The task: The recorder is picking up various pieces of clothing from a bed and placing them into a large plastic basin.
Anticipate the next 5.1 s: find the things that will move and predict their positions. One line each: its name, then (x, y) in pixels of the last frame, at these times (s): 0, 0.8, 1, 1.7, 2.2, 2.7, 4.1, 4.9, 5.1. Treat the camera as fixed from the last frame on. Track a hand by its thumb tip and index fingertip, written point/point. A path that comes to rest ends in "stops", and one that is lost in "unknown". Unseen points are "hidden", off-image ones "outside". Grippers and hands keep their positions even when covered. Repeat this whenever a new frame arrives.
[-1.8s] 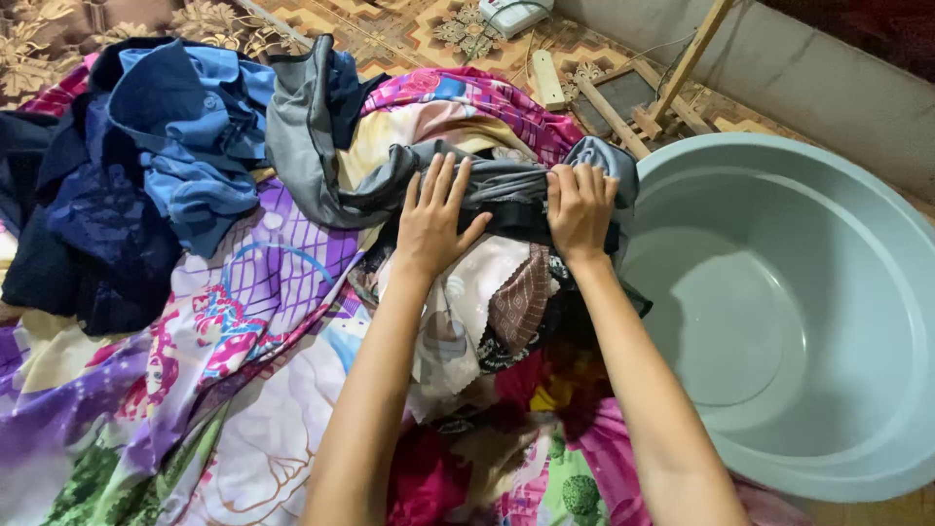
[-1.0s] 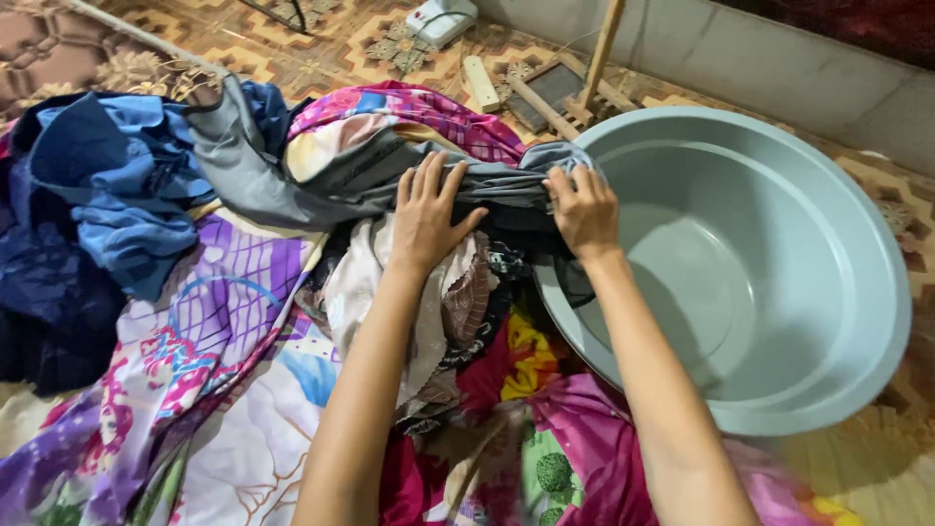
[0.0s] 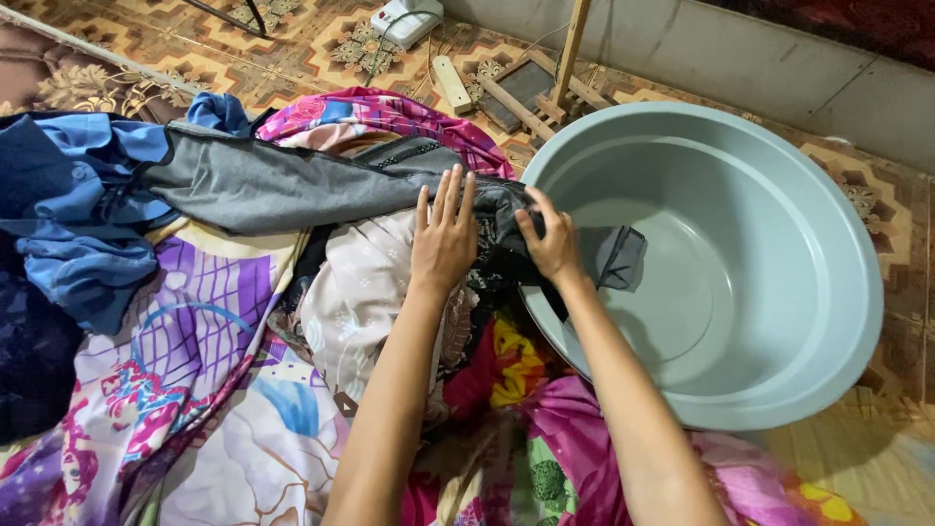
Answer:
gray garment with black trim: (394, 190) (439, 194) (437, 193) (428, 198) (439, 200) (490, 207) (516, 212) (502, 219) (502, 220)
left hand: (472, 220)/(468, 174) (472, 222)/(464, 184) (471, 226)/(465, 193) (473, 225)/(464, 190) (473, 225)/(467, 186) (469, 228)/(461, 191) stops
right hand: (518, 212)/(529, 190) (618, 220)/(629, 236) (602, 210)/(605, 211) (505, 201)/(512, 188) (545, 203)/(553, 208) (574, 203)/(579, 200) (561, 204)/(573, 210) (500, 202)/(512, 208) (501, 206)/(514, 213)

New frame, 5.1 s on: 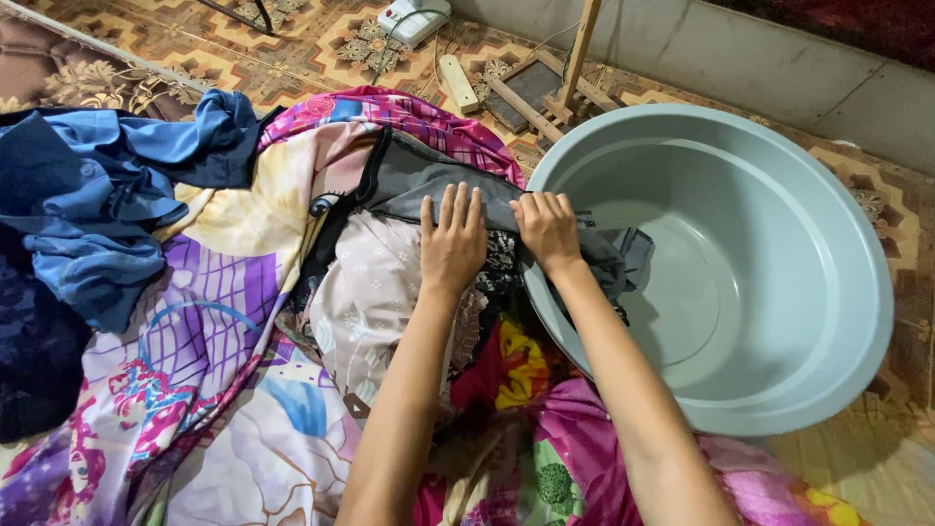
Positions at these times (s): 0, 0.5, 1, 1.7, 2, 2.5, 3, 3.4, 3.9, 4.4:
gray garment with black trim: (514, 216) (526, 223) (559, 233) (569, 244) (578, 247) (581, 259) (602, 269) stops
left hand: (482, 222)/(474, 189) (481, 225)/(475, 190) (481, 226)/(473, 192) (480, 228)/(472, 193) (479, 227)/(470, 193) (478, 229)/(469, 198) (467, 194)/(455, 166) (372, 192)/(359, 185) (358, 214)/(344, 222) (372, 205)/(358, 213)
right hand: (512, 202)/(525, 209) (515, 205)/(525, 213) (578, 206)/(588, 217) (503, 210)/(518, 216) (522, 212)/(534, 218) (621, 208)/(631, 215) (554, 186)/(562, 187) (465, 179)/(476, 174) (433, 203)/(450, 192) (451, 192)/(466, 189)

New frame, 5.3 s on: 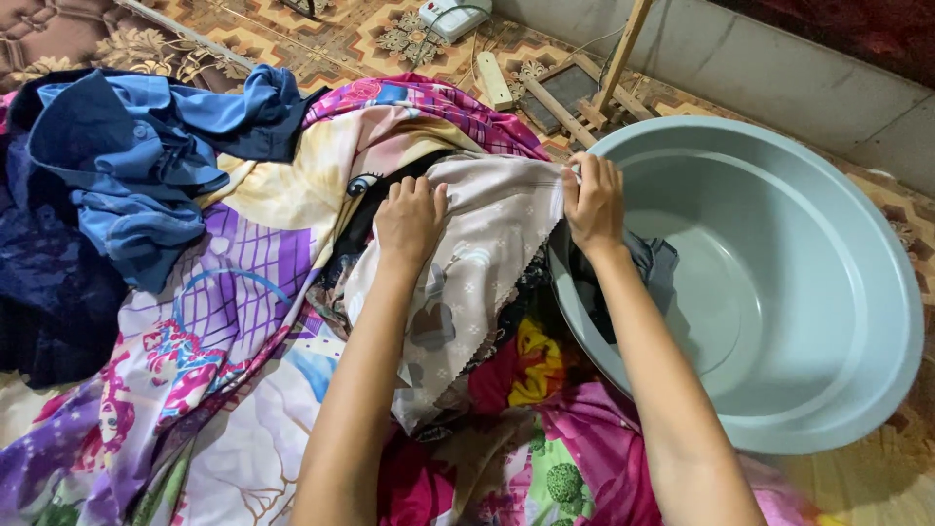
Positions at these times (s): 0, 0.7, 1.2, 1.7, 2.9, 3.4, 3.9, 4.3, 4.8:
beige patterned garment: (470, 266) (465, 277) (485, 272) (496, 270) (500, 265) (501, 273) (506, 266) (515, 264) (519, 270)
left hand: (445, 188)/(425, 194) (433, 185)/(416, 197) (465, 200)/(451, 188) (486, 186)/(476, 191) (462, 191)/(449, 189) (439, 180)/(434, 176) (448, 199)/(428, 194) (455, 190)/(442, 197) (448, 188)/(440, 186)
right hand: (563, 166)/(573, 164) (484, 194)/(501, 181) (555, 188)/(569, 193) (536, 179)/(544, 156) (571, 175)/(574, 174) (483, 187)/(494, 185) (544, 194)/(558, 202) (569, 190)/(578, 191) (483, 196)/(497, 181)

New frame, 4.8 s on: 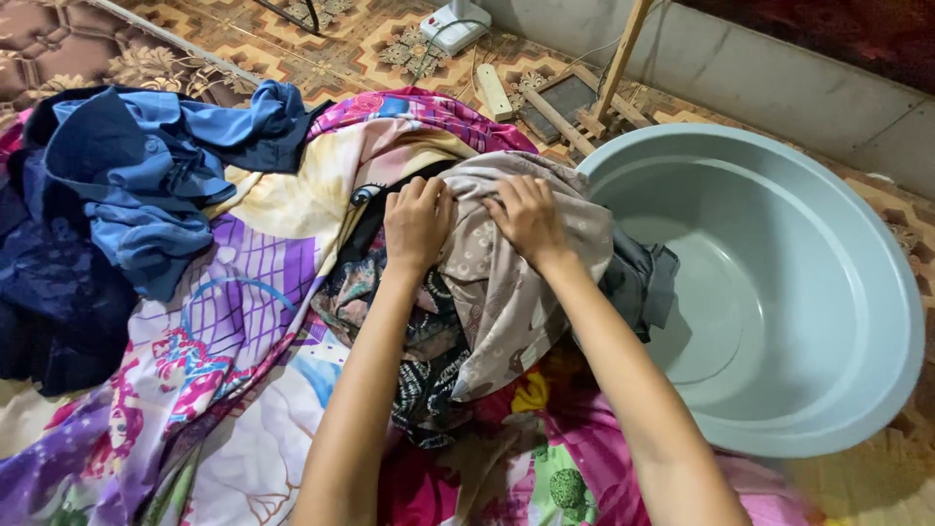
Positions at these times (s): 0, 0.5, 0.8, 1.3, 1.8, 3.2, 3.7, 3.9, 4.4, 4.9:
beige patterned garment: (519, 270) (522, 258) (533, 257) (535, 265) (534, 270) (547, 269) (567, 262) (565, 262) (578, 259) (582, 267)
left hand: (449, 191)/(442, 189) (446, 194)/(435, 196) (464, 193)/(450, 199) (456, 186)/(444, 190) (442, 185)/(430, 194) (442, 200)/(426, 207) (443, 207)/(426, 214) (441, 208)/(426, 217) (441, 216)/(428, 225) (437, 218)/(427, 226)
right hand: (484, 199)/(497, 184) (559, 192)/(573, 199) (583, 197)/(592, 194) (490, 200)/(506, 173) (542, 201)/(552, 203) (524, 210)/(534, 209) (621, 222)/(633, 224) (602, 217)/(619, 209) (503, 193)/(525, 158) (537, 195)/(545, 199)

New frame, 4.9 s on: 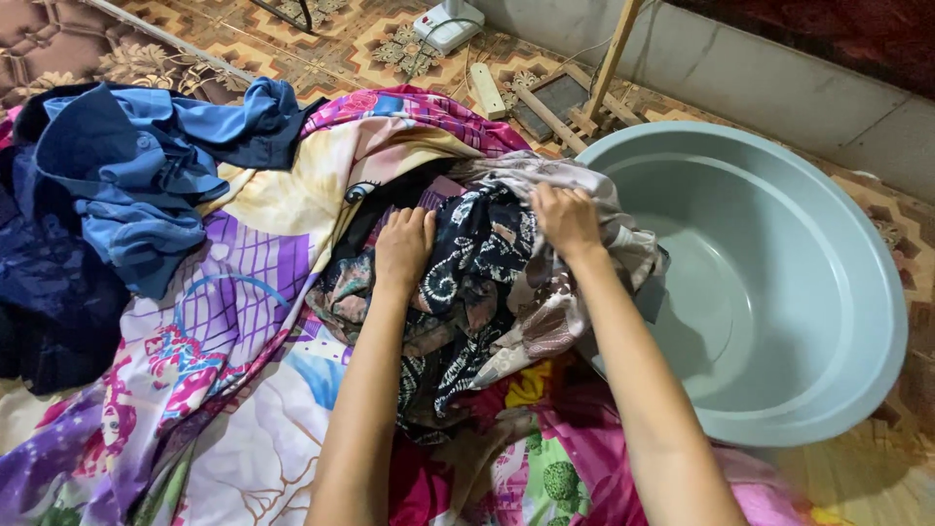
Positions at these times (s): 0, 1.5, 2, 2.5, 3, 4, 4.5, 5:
beige patterned garment: (577, 263) (592, 272) (596, 278) (600, 271) (606, 273) (603, 270) (617, 267) (618, 265)
right hand: (532, 191)/(540, 195) (541, 203)/(556, 190) (609, 216)/(621, 206) (609, 201)/(635, 181) (559, 211)/(577, 184) (636, 220)/(668, 200) (556, 248)/(572, 246) (635, 235)/(650, 260)

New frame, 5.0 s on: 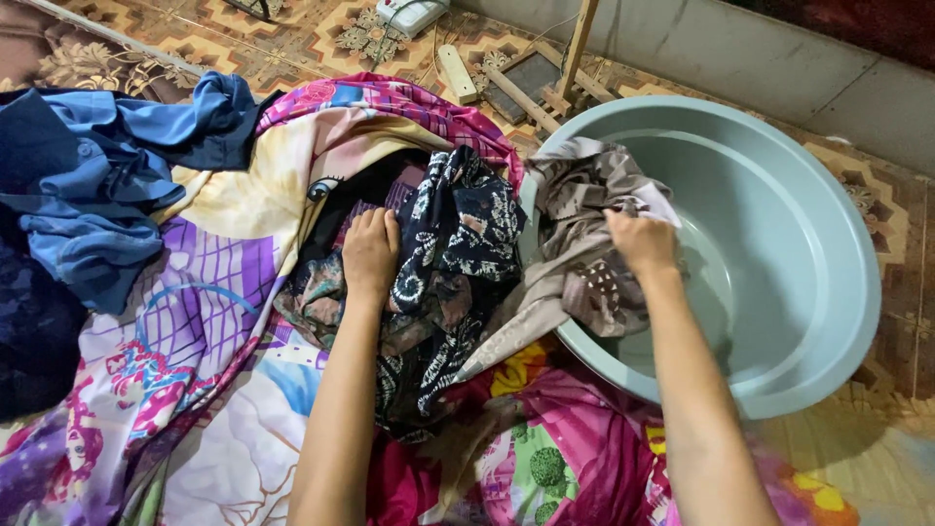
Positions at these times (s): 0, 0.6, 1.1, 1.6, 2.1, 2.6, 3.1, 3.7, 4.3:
beige patterned garment: (596, 248) (610, 252) (614, 251) (615, 251) (614, 255) (612, 253) (624, 252) (620, 243) (626, 249)
left hand: (391, 214)/(387, 220) (389, 212)/(387, 217) (388, 212)/(385, 212) (394, 200)/(383, 207) (446, 200)/(420, 192) (446, 211)/(425, 200) (440, 209)/(421, 197) stops
right hand: (611, 217)/(627, 242) (560, 202)/(575, 222) (552, 211)/(566, 237) (535, 219)/(546, 236) (539, 231)/(558, 246) (627, 188)/(633, 206) (537, 214)/(546, 250) (608, 185)/(618, 221) (535, 204)/(550, 231)

